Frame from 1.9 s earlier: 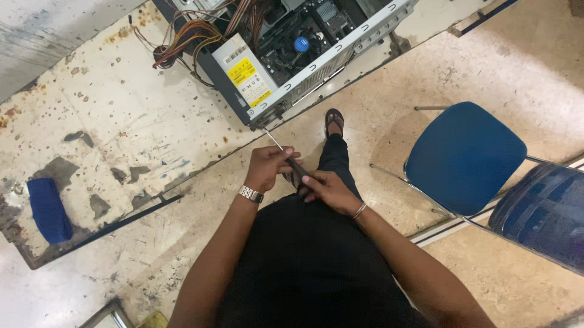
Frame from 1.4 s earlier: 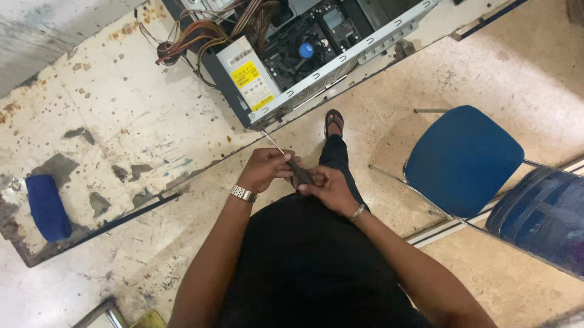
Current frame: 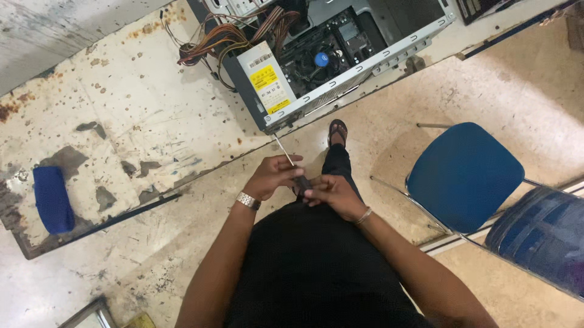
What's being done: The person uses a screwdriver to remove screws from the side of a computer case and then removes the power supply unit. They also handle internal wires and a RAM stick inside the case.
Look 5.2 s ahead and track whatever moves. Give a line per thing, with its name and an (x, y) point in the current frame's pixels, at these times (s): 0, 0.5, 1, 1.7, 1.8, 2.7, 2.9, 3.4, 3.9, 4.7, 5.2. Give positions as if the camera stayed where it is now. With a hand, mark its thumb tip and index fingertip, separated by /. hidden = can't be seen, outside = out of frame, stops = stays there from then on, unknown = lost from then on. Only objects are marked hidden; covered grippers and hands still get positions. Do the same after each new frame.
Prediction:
black-handled screwdriver: (296, 170) (296, 169) (297, 165) (294, 166) (292, 165) (295, 164) (298, 165) (305, 169) (318, 175) (229, 116) (229, 116)
left hand: (302, 172)/(303, 158) (301, 170)/(302, 157) (301, 169)/(301, 162) (299, 167)/(299, 153) (299, 160)/(298, 147) (277, 133)/(281, 133) (277, 133)/(279, 132) (278, 135)/(280, 134) (275, 136)/(275, 135) (228, 137)/(220, 130) (249, 131)/(232, 115)
right hand: (306, 191)/(305, 184) (304, 191)/(302, 187) (304, 193)/(304, 185) (304, 187)/(304, 174) (302, 189)/(306, 175) (304, 188)/(304, 176) (308, 186)/(307, 174) (315, 189)/(314, 176) (330, 195)/(328, 183) (238, 158)/(236, 147) (284, 79)/(265, 55)

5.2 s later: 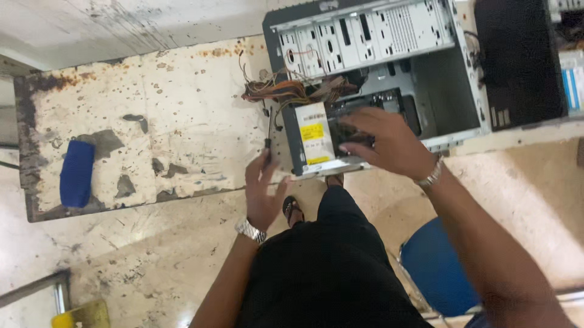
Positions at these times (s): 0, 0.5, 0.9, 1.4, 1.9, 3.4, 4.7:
bundle of multicolored power wires: (285, 90) (285, 90) (285, 90) (285, 90) (285, 90) (318, 69) (291, 97)
left hand: (289, 176)/(279, 158) (310, 144)/(303, 137) (315, 135)/(292, 127) (310, 120)/(281, 130) (310, 145)/(283, 124) (345, 85)/(334, 95) (337, 129)/(315, 109)
right hand: (341, 152)/(332, 129) (326, 139)/(309, 105) (339, 155)/(310, 126) (333, 160)/(306, 121) (337, 160)/(315, 121) (386, 106)/(380, 104) (331, 91)/(326, 98)

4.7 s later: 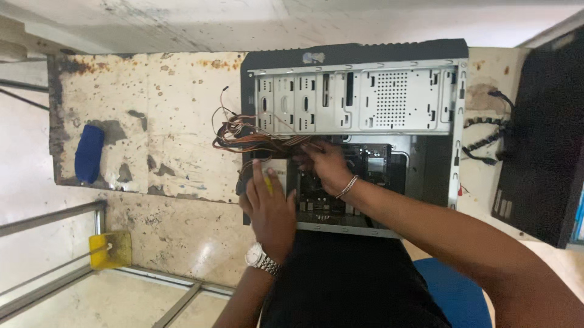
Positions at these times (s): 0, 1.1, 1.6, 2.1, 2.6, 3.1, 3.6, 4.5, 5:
left hand: (293, 189)/(271, 169) (272, 206)/(254, 176) (257, 213)/(243, 192) (270, 204)/(235, 164) (269, 193)/(229, 164) (279, 206)/(231, 167) (265, 213)/(234, 174) (334, 196)/(323, 183) (337, 185)/(309, 182)
right hand: (301, 144)/(300, 145) (270, 163)/(279, 148) (278, 159)/(284, 159) (277, 183)/(275, 150) (286, 220)/(262, 172) (283, 220)/(266, 173) (289, 214)/(272, 171) (360, 184)/(366, 169) (355, 163)/(357, 164)

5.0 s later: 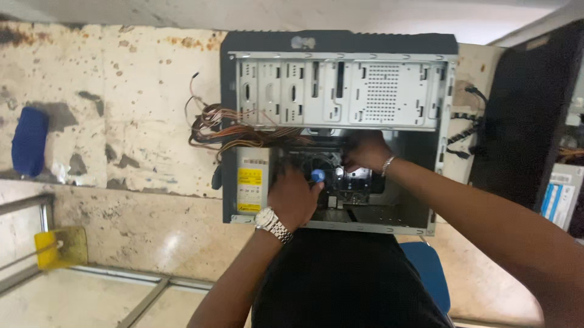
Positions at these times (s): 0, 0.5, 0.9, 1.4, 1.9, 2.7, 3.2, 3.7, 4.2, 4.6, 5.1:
left hand: (323, 180)/(293, 176) (308, 180)/(295, 164) (301, 181)/(293, 174) (297, 180)/(294, 184) (303, 189)/(297, 193) (267, 208)/(253, 193) (264, 198)/(247, 191) (262, 200)/(246, 191) (270, 199)/(241, 187) (275, 199)/(243, 183) (258, 216)/(248, 174)
right hand: (338, 156)/(339, 157) (342, 154)/(347, 159) (330, 159)/(333, 162) (325, 158)/(329, 160) (321, 156)/(324, 161) (369, 139)/(372, 147) (301, 160)/(309, 165) (296, 157)/(304, 160) (260, 169)/(268, 165) (246, 160)/(264, 158) (244, 150)/(261, 152)

